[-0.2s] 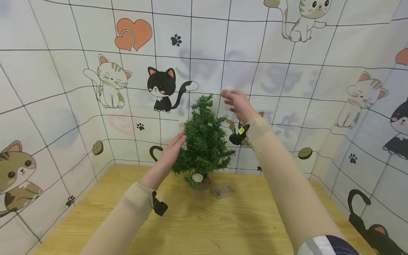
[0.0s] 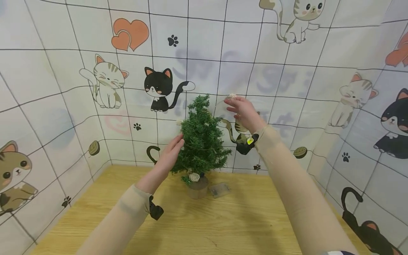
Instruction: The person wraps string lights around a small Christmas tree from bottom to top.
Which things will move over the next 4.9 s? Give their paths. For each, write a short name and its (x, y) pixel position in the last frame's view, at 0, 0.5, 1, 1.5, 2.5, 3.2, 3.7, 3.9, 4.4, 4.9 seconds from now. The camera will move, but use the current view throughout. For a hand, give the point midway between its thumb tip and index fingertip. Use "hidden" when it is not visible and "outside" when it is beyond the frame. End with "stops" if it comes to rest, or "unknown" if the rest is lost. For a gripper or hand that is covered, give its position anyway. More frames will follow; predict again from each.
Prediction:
string lights with white woven balls: (209, 131) (211, 128) (213, 128) (209, 126) (213, 123) (203, 126) (201, 125) (201, 124) (197, 122) (196, 123)
left hand: (185, 137) (191, 142) (217, 147) (225, 134) (231, 131) (203, 107) (184, 101) (178, 103) (165, 114) (173, 128)
right hand: (232, 101) (240, 116) (233, 114) (224, 110) (225, 108) (206, 103) (203, 103) (205, 103) (211, 102) (219, 117)

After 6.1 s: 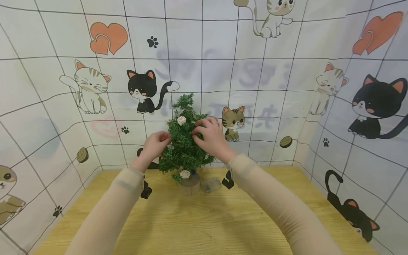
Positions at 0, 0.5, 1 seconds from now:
left hand: (173, 138) (174, 144) (178, 145)

